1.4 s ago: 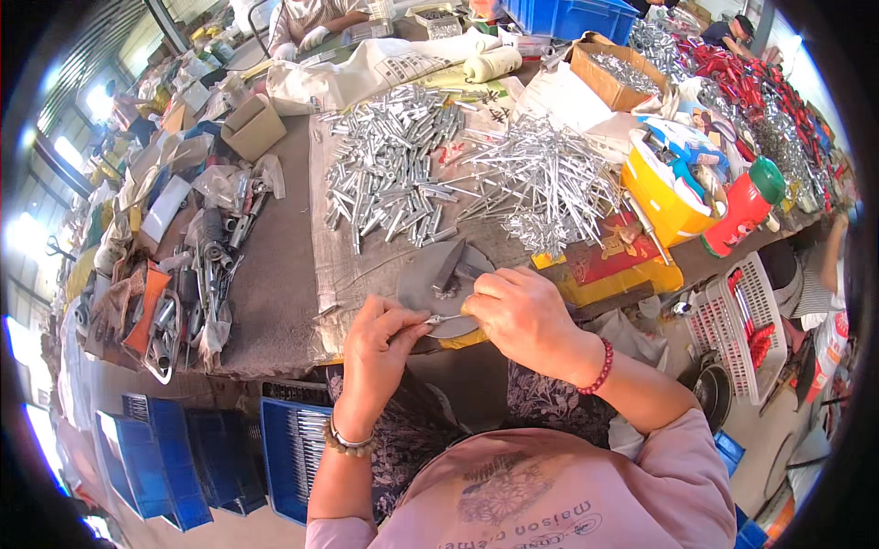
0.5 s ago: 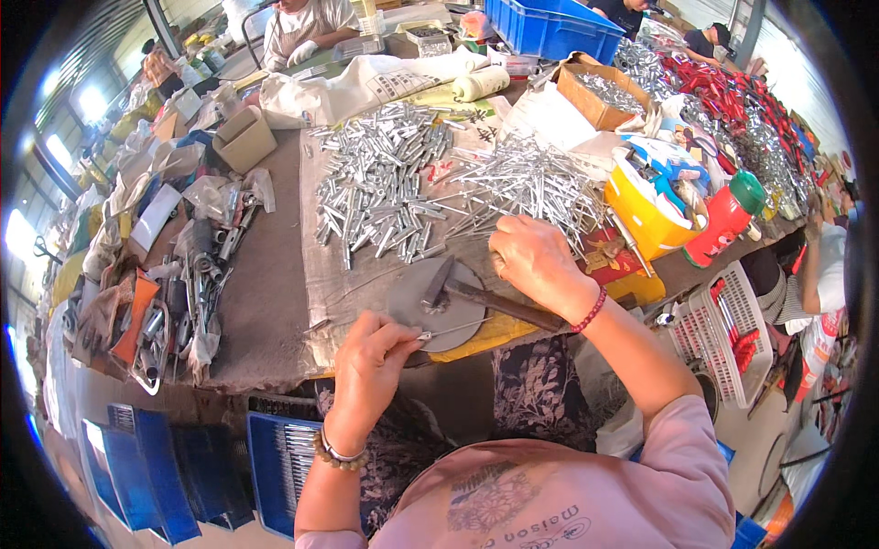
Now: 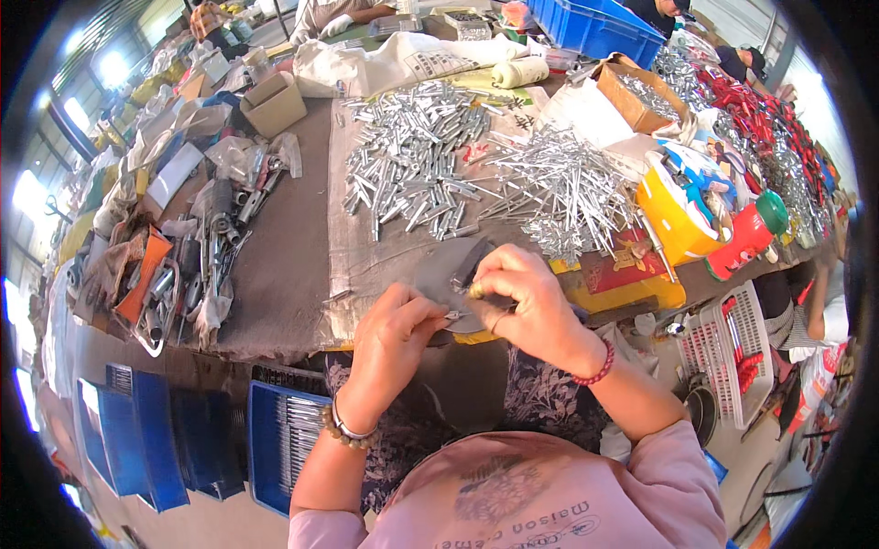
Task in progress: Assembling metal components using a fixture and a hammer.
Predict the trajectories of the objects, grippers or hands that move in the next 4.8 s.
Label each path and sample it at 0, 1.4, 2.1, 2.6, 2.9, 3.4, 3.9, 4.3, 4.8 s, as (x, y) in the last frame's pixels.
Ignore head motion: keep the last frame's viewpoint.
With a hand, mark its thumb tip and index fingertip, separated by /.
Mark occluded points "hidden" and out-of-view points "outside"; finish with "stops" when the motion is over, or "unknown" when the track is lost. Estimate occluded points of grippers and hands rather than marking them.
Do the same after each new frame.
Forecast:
hammer with dark handle: (481, 264) (489, 304) (514, 312) (524, 309) (507, 302) (495, 305) (475, 308) (486, 301) (476, 305)
right hand: (477, 304)/(482, 294) (530, 321)/(509, 287) (530, 340)/(504, 308) (530, 335)/(505, 293) (537, 333)/(503, 296) (531, 338)/(490, 303) (522, 339)/(480, 305) stops

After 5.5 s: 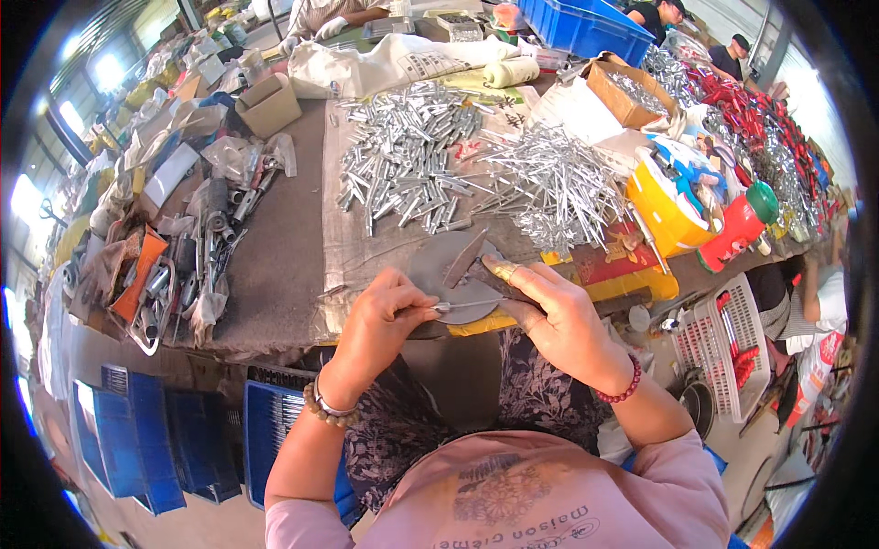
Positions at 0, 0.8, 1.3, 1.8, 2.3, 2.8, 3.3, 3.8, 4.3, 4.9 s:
hammer with dark handle: (489, 276) (497, 279) (513, 276) (475, 308) (480, 301) (510, 276) (518, 246) (466, 242) (468, 235) (500, 218)
silver rod with hinged sleeve: (449, 306) (451, 303) (450, 305) (447, 307) (442, 301) (447, 295) (447, 245) (444, 254) (447, 253) (450, 251)
left hand: (431, 315)/(430, 302) (430, 314)/(427, 298) (432, 315)/(429, 304) (432, 313)/(427, 303) (429, 318)/(423, 308) (429, 307)/(426, 295) (429, 256)/(424, 249) (431, 264)/(425, 256) stops
right hand: (510, 302)/(490, 261) (525, 330)/(500, 290) (537, 324)/(504, 285) (529, 346)/(486, 311) (533, 344)/(489, 310) (527, 311)/(518, 265) (527, 293)/(522, 238) (523, 287)/(485, 244) (519, 288)/(479, 239) (523, 279)/(495, 219)

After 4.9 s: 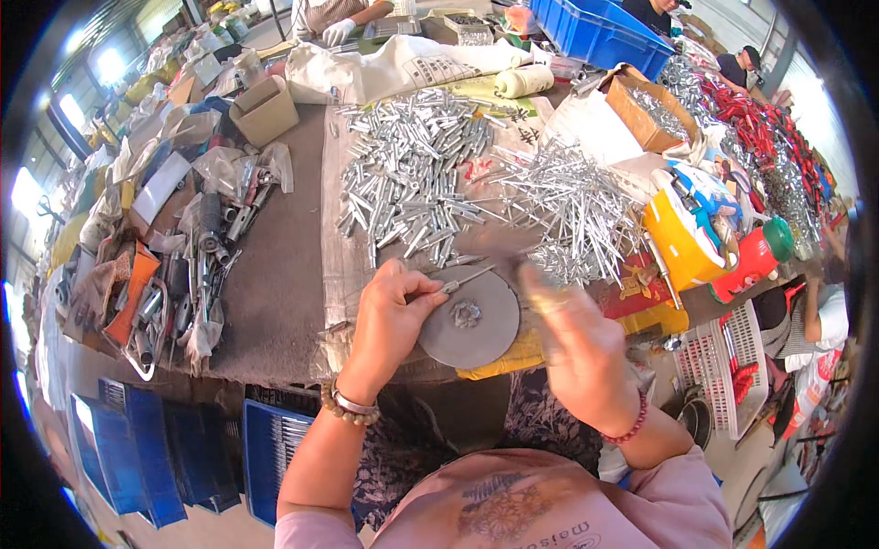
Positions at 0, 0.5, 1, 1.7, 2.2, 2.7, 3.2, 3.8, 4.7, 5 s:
hammer with dark handle: (516, 265) (526, 250) (528, 253) (490, 274) (560, 307) (576, 313) stops
silver rod with hinged sleeve: (457, 283) (455, 279) (458, 283) (455, 285) (456, 306) (460, 345) (451, 364) (344, 409) hidden hidden
left hand: (438, 300)/(432, 289) (436, 298)/(429, 288) (438, 299)/(431, 289) (440, 300)/(433, 292) (428, 322)/(426, 311) (431, 345)/(434, 332) (426, 371)/(410, 335) (335, 411)/(313, 391) (266, 435)/(266, 439) (219, 388)/(225, 380)
right hand: (536, 325)/(513, 269) (548, 320)/(515, 266) (539, 316)/(509, 269) (531, 316)/(500, 275) (579, 337)/(570, 306) (510, 368)/(514, 360) (477, 415)/(469, 401) (506, 378)/(500, 350) (525, 341)/(517, 324) (504, 358)/(490, 344)

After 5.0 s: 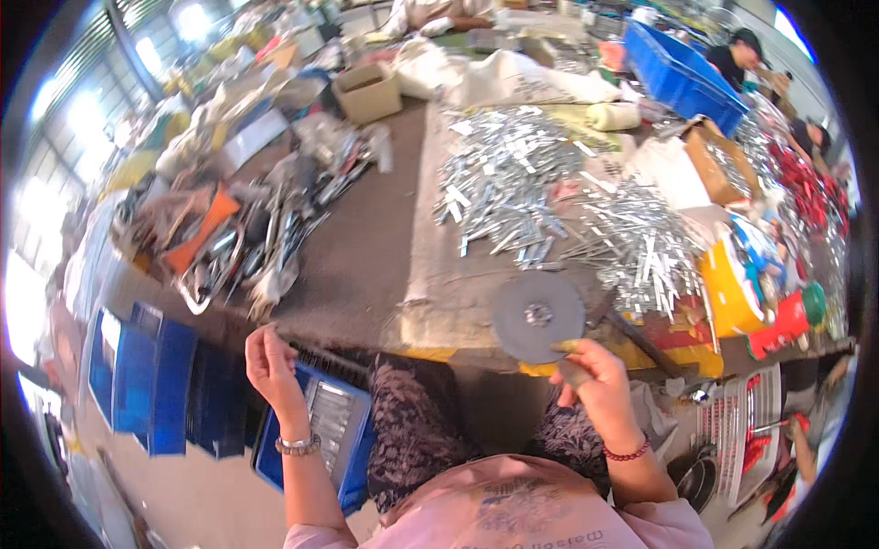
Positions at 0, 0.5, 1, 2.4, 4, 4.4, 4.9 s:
short silver metal sleeve: hidden (506, 242) (500, 291) (511, 335) (507, 336) (517, 336) (516, 338)
thin silver metal rod: hidden hidden (603, 267) (536, 337) (550, 337) hidden hidden
left hand: (274, 333)/(282, 327) (494, 250)/(496, 233) (482, 304)/(487, 274) (496, 342)/(500, 329) (497, 342)/(498, 332) (501, 343)/(500, 334) (505, 344)/(505, 333)
right hand: (562, 365)/(552, 349) (555, 364)/(545, 348) (618, 290)/(620, 277) (550, 346)/(555, 341) (646, 310)/(653, 304) (544, 329)/(537, 297) (535, 334)/(519, 292)

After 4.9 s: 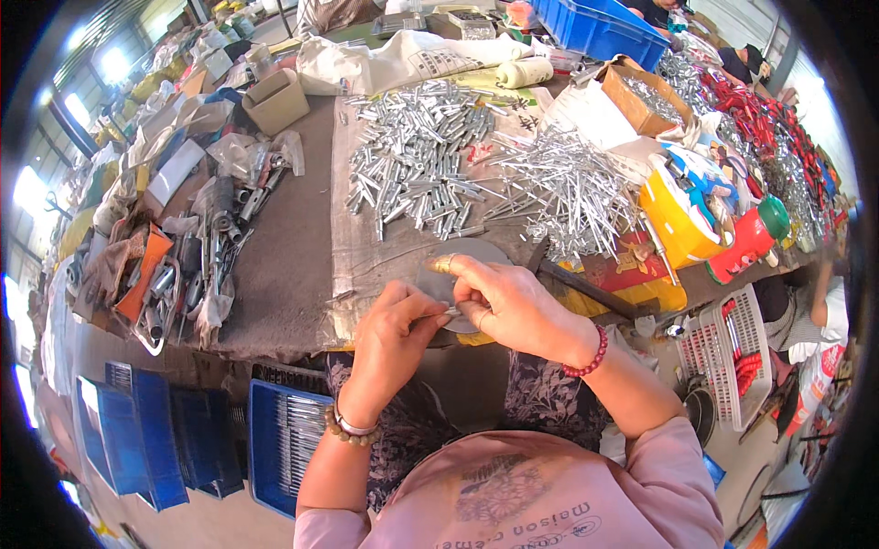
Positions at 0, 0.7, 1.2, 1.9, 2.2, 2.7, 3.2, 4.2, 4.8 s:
hammer with dark handle: (571, 280) (558, 272) (501, 283) (486, 268) (503, 276) stops
short silver metal sleeve: (450, 313) (450, 311) (449, 311) (448, 315) (450, 316) (431, 331) (294, 408) hidden hidden
thin silver metal rod: hidden (489, 303) (479, 306) (477, 312) (475, 341) (452, 374) (311, 421) hidden hidden
left hand: (441, 321)/(438, 310) (439, 319)/(436, 311) (439, 320)/(436, 310) (440, 323)/(439, 309) (436, 325)/(436, 305) (436, 350)/(408, 316) (307, 416)/(293, 408) (240, 360)/(239, 359) (360, 238)/(349, 213)
right hand: (467, 304)/(438, 265) (575, 289)/(572, 270) (536, 318)/(512, 287) (513, 298)/(504, 283) (495, 359)/(500, 344) (466, 401)/(465, 378) (513, 315)/(511, 287) (492, 340)/(483, 318) (528, 309)/(522, 289)

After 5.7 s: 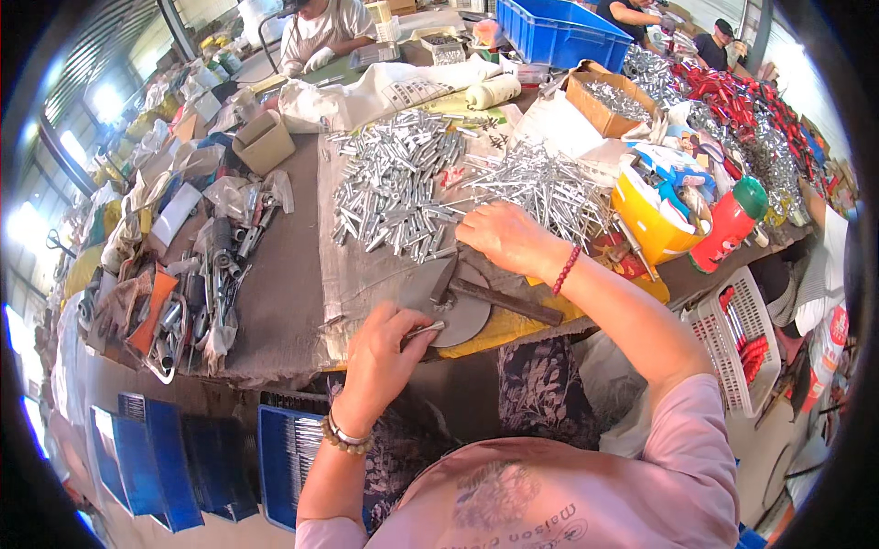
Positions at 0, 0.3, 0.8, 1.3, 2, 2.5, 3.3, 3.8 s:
thin silver metal rod: (453, 211) (450, 250) (456, 327) (452, 328) (444, 333) (459, 326) stops
right hand: (480, 241)/(475, 237) (478, 263)/(470, 247) (483, 330)/(483, 331) (481, 328)/(474, 325) (471, 338)/(466, 334) (561, 285)/(564, 279) (555, 285)/(559, 279) (503, 306)/(497, 296)

